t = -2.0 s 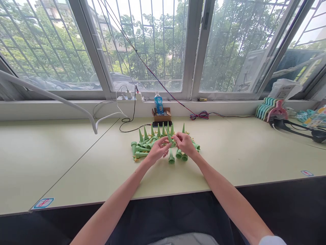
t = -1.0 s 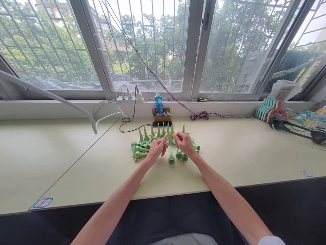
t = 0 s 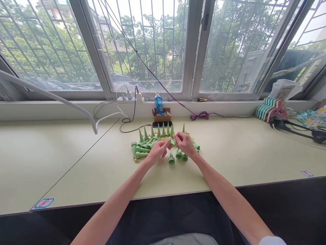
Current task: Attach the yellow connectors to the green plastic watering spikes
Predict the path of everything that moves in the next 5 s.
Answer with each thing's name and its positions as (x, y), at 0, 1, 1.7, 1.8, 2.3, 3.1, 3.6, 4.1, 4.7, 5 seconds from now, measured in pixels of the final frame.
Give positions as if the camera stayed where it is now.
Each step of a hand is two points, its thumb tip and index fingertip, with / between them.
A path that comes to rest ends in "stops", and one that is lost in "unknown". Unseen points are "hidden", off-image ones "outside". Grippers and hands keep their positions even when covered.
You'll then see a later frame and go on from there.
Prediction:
left hand: (171, 140)/(171, 150) (173, 144)/(170, 147) (174, 146)/(168, 144) (174, 146)/(168, 144) (168, 137)/(168, 146) (166, 136)/(174, 150) (169, 139)/(173, 147) (172, 143)/(171, 146) (175, 147)/(170, 141) (175, 148)/(171, 142)

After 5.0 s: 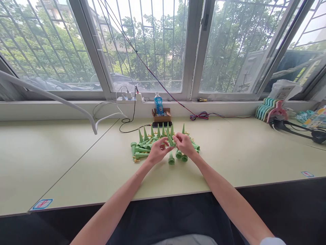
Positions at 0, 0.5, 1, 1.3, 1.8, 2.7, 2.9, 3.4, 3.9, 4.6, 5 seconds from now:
left hand: (175, 148)/(171, 142) (172, 142)/(170, 140) (167, 137)/(173, 153) (168, 138)/(174, 151) (168, 139)/(173, 149) (173, 144)/(170, 146) (173, 145)/(170, 143) (173, 146)/(169, 140) (173, 145)/(169, 139) (166, 136)/(170, 151) (166, 137)/(172, 150)

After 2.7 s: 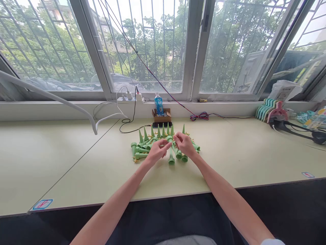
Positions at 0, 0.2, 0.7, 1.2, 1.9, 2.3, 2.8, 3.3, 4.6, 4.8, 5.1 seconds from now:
left hand: (173, 144)/(170, 146) (173, 145)/(170, 143) (174, 146)/(169, 140) (173, 145)/(169, 139) (166, 136)/(170, 151) (166, 137)/(172, 151) (167, 137)/(172, 145) (169, 140)/(172, 145) (174, 146)/(172, 144) stops

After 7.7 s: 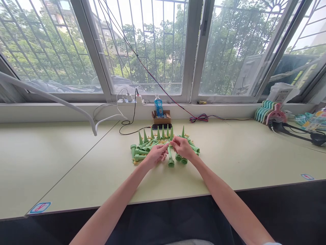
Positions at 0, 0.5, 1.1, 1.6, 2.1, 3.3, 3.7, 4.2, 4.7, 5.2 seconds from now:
left hand: (169, 144)/(167, 152) (171, 147)/(166, 149) (173, 148)/(168, 146) (173, 148)/(170, 142) (173, 148)/(171, 141) (173, 149)/(174, 143) (171, 149)/(175, 144) (168, 140)/(166, 145) (166, 138)/(167, 152) (171, 144)/(169, 151)

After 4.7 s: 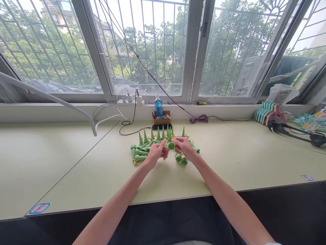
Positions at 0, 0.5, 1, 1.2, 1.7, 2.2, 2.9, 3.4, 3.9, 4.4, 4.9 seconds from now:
left hand: (166, 138)/(167, 152) (171, 145)/(169, 152) (172, 148)/(167, 153) (173, 149)/(170, 151) (166, 139)/(166, 150) (170, 141)/(171, 155) (171, 146)/(170, 154) (173, 150)/(170, 151) (173, 149)/(172, 147) (171, 150)/(173, 149) (170, 143)/(167, 147)

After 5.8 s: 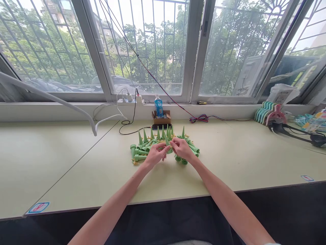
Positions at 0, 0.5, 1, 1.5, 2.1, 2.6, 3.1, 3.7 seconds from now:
left hand: (172, 147)/(169, 151) (171, 150)/(173, 148) (171, 144)/(169, 141) (171, 143)/(171, 153) (173, 149)/(171, 149) stops
right hand: (170, 142)/(175, 148) (172, 143)/(174, 148) (174, 137)/(177, 143) (172, 139)/(175, 145) (172, 140)/(176, 147) (171, 140)/(175, 147) (172, 139)/(175, 146) (170, 142)/(175, 147)

